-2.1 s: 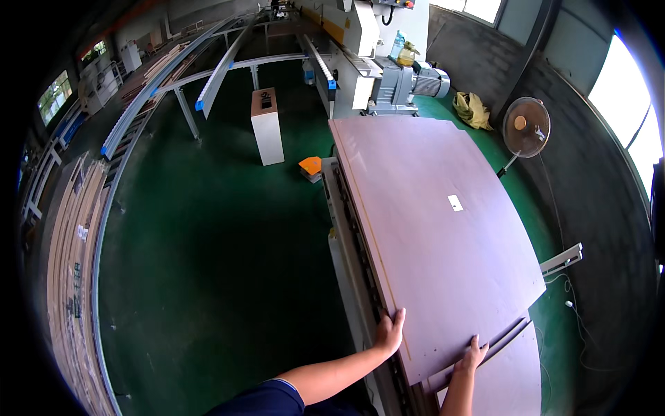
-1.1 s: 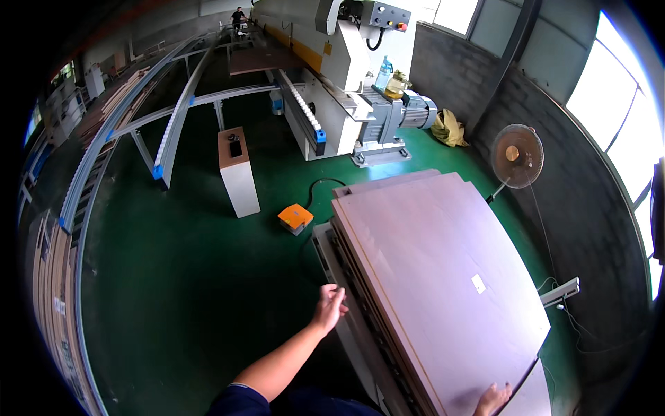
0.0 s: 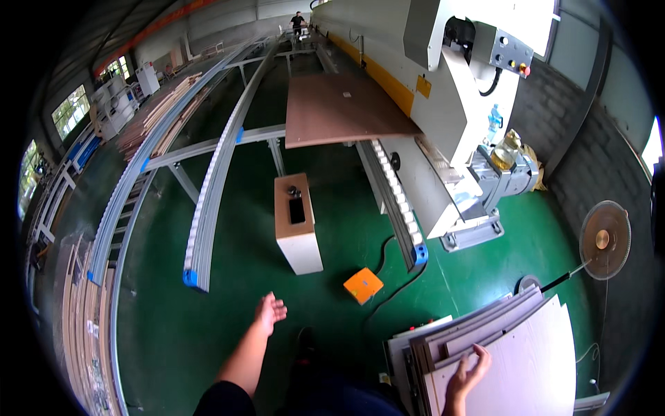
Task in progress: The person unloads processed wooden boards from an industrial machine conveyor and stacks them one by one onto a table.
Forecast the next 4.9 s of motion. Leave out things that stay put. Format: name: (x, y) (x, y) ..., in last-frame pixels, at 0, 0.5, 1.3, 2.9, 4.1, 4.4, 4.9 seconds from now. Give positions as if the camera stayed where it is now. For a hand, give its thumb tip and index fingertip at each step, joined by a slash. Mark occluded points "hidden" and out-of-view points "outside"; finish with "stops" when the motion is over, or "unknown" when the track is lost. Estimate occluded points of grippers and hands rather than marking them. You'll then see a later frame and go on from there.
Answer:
large brown board with a notched corner: (343, 104) (343, 104) (341, 144) (385, 255) outside hidden hidden
left hand: (270, 293)/(275, 298) (280, 161)/(283, 171) (279, 205)/(290, 207) (297, 220)/(308, 219) (331, 348)/(348, 338) (359, 388)/(371, 381) outside
right hand: (465, 357)/(475, 346) (357, 265)/(359, 260) (310, 232)/(314, 232) outside outside unknown

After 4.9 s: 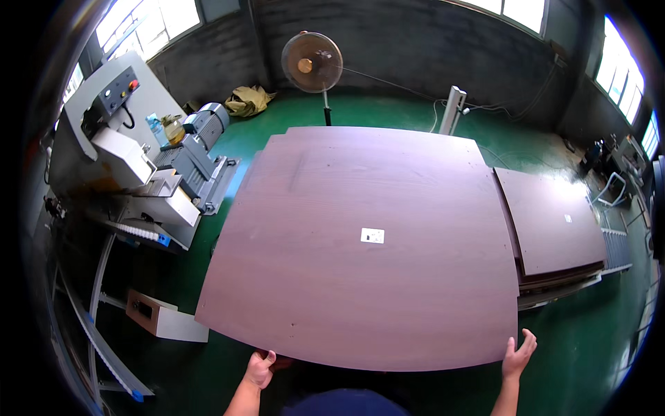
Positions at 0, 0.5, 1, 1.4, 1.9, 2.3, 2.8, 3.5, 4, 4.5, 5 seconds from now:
large brown board with a notched corner: (366, 244) (379, 226) (376, 213) (370, 210) (367, 214) (367, 214) (382, 208) stops
plain rectangular brown board: hidden hidden hidden hidden hidden (80, 239) (80, 239) (80, 239) (80, 239) (81, 243) (84, 225)
left hand: (271, 350)/(279, 346) (278, 330)/(291, 331) (305, 304)/(314, 307) (304, 300)/(312, 303) (311, 291)/(320, 294) (293, 291)/(307, 292) (278, 284)/(286, 282) (247, 369)/(262, 375) (175, 328)/(188, 326) (156, 333)/(163, 330) (120, 299)/(135, 294)
right hand: (509, 340)/(519, 334) (501, 314)/(506, 302) (502, 293)/(506, 282) (499, 285)/(504, 274) (505, 277)/(509, 268) (479, 267)/(486, 257) (376, 300)/(372, 276) (275, 313)/(266, 296) (175, 280)/(176, 278) (159, 276)/(163, 276) (169, 293)/(176, 292)

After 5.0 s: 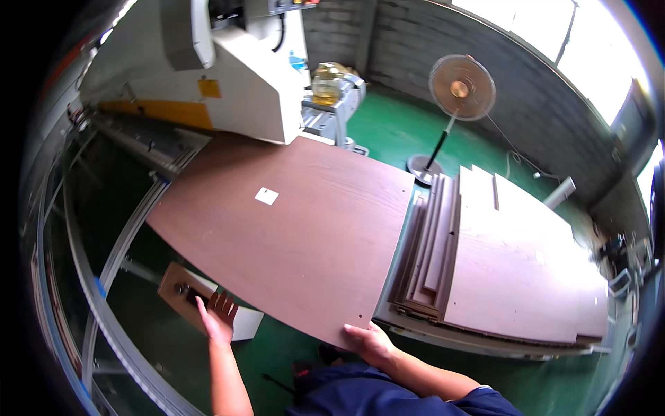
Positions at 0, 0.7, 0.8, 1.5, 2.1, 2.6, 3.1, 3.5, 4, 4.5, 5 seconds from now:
plain rectangular brown board: (286, 224) (372, 256) (389, 264) (485, 320) (534, 370) (570, 369) (586, 352) (583, 334) (577, 327) (579, 316) (575, 315)
left hand: (196, 299)/(217, 290) (258, 312)/(263, 292) (269, 321)/(273, 300) (371, 382)/(374, 362) (463, 412)/(470, 395) (535, 396)/(540, 389) (569, 368)/(570, 367) (574, 362)/(574, 362) (562, 368)/(556, 368) (557, 348)/(554, 348) (546, 366)/(541, 368)
right hand: (348, 327)/(345, 320) (424, 360)/(425, 349) (435, 362)/(435, 352) (496, 389)/(492, 380) outside outside (576, 404)/(573, 401) (587, 376)/(584, 375) (582, 366)/(580, 364) (580, 350)/(577, 349) (576, 354)/(574, 355)

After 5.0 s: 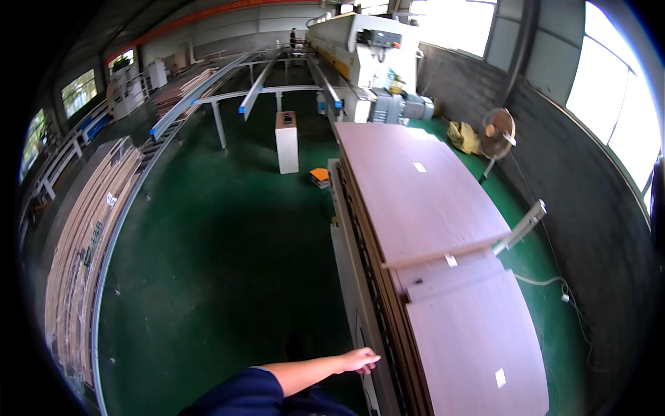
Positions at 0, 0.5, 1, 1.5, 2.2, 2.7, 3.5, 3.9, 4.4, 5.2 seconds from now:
left hand: (378, 357)/(374, 360) (270, 290)/(267, 292) (242, 292)/(242, 295) (248, 247)/(248, 251) (266, 183)/(264, 186) (265, 190)/(263, 192) (277, 163)/(276, 166) (275, 167)/(274, 171) (275, 163)/(274, 166) (278, 162)/(274, 165)
right hand: outside (365, 306)/(362, 304) (324, 224)/(322, 225) (303, 183)/(304, 183) (338, 197)/(340, 200) (325, 169)/(327, 172) (331, 183)/(334, 187) (336, 180)/(337, 182) (332, 179)/(332, 182) (330, 182)/(331, 186)

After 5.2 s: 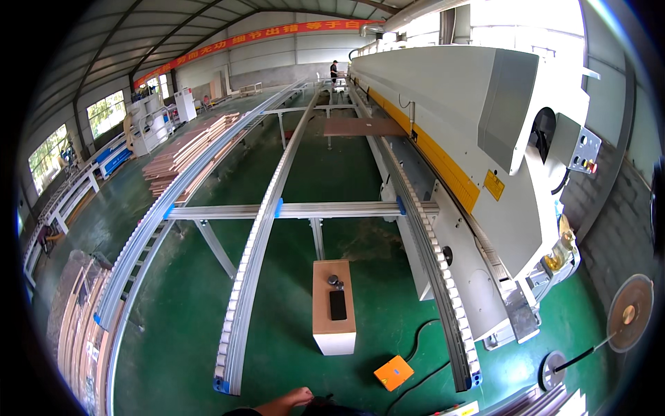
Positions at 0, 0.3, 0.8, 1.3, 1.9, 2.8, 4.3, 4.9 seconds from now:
brown board with a groove across it: (364, 127) (364, 127) (364, 127) (364, 127) (364, 127) (364, 127) (465, 305) outside
left hand: (316, 396)/(310, 400) (316, 399)/(314, 400) (314, 401)/(310, 406) (315, 386)/(313, 386) (302, 348)/(300, 350) (304, 236)/(303, 243) (306, 311)/(303, 311) (299, 362)/(299, 359)
right hand: (404, 414)/(404, 414) (404, 415)/(404, 415) outside outside (407, 415)/outside (406, 345)/(401, 346) (442, 374)/(439, 371) (453, 392)/(450, 387)

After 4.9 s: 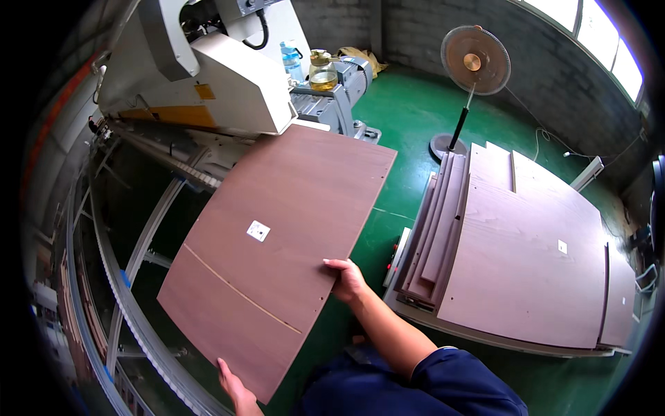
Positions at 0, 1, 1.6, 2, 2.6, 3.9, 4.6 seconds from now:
brown board with a groove across it: (265, 239) (472, 397) hidden hidden hidden (629, 302) (624, 309)
left hand: (218, 360)/(225, 356) (307, 393)/(308, 381) (519, 375)/(514, 372) (580, 353)/(575, 356) (591, 329)/(586, 333) (592, 335)/(593, 314) (528, 406)/(522, 402)
right hand: (328, 263)/(323, 261) (501, 375)/(503, 349) outside/(557, 414) unknown

